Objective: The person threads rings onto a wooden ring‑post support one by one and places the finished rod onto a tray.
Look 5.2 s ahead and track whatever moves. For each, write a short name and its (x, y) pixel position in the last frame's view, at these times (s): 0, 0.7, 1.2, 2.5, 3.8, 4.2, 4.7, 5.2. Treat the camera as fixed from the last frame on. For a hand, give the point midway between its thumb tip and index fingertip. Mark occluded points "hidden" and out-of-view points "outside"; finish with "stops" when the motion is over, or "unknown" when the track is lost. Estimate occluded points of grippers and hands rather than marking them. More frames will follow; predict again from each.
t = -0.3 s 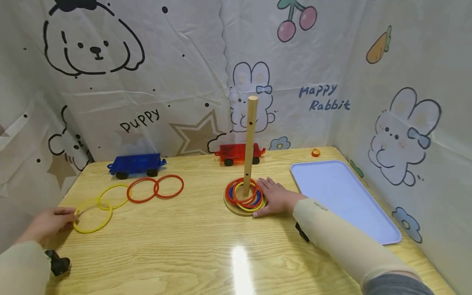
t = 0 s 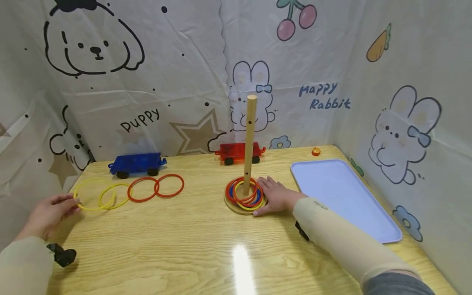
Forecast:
yellow plastic ring: hidden (149, 142) (207, 101) (238, 186) stops
red plastic ring: (170, 186) (170, 186) (170, 186) (170, 186) (170, 186) (168, 186) (174, 170) (208, 123)

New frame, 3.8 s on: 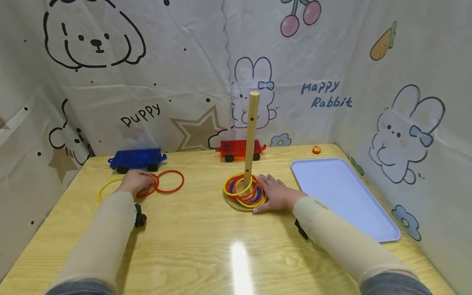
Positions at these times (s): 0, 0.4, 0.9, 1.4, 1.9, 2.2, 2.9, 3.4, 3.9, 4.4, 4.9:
red plastic ring: (170, 182) (169, 182) (175, 166) (210, 120) (251, 118) (244, 159) (242, 182) stops
left hand: (158, 178) (161, 178) (165, 162) (195, 118) (233, 116) (231, 154) (230, 174) (198, 161) (161, 153) (132, 168) (130, 182)

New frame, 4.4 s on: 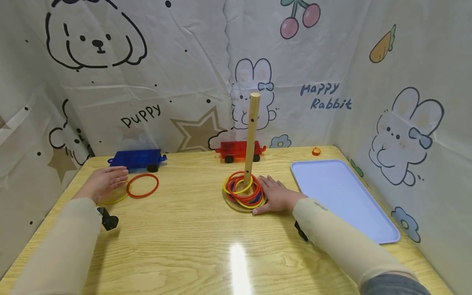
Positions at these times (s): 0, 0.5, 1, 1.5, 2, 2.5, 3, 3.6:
red plastic ring: (142, 185) (142, 185) (142, 185) (140, 173) (177, 143) (213, 122) (249, 99) (245, 156)
left hand: (132, 168) (130, 182) (131, 185) (130, 173) (164, 143) (196, 122) (228, 100) (231, 151)

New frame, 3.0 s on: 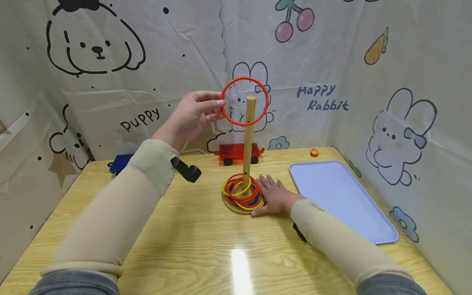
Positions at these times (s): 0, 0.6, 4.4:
red plastic ring: (245, 102) (242, 158) (237, 183)
left hand: (224, 103) (229, 153) unknown

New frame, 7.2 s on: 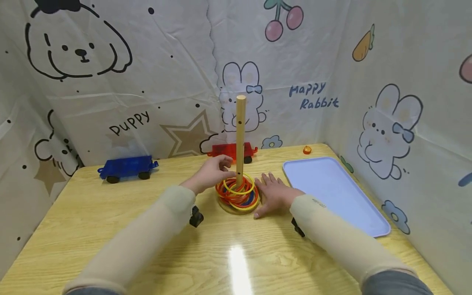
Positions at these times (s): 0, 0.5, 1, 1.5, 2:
yellow plastic ring: (239, 185) (239, 185) (227, 175) (213, 182) (216, 192)
wooden ring post with round base: (240, 158) (240, 157) (221, 147) (209, 150) (215, 166)
lavender plastic tray: (333, 195) (302, 202) (271, 208) (241, 215) (226, 219)
left hand: (234, 166) (243, 156) (225, 147) (213, 151) (218, 161)

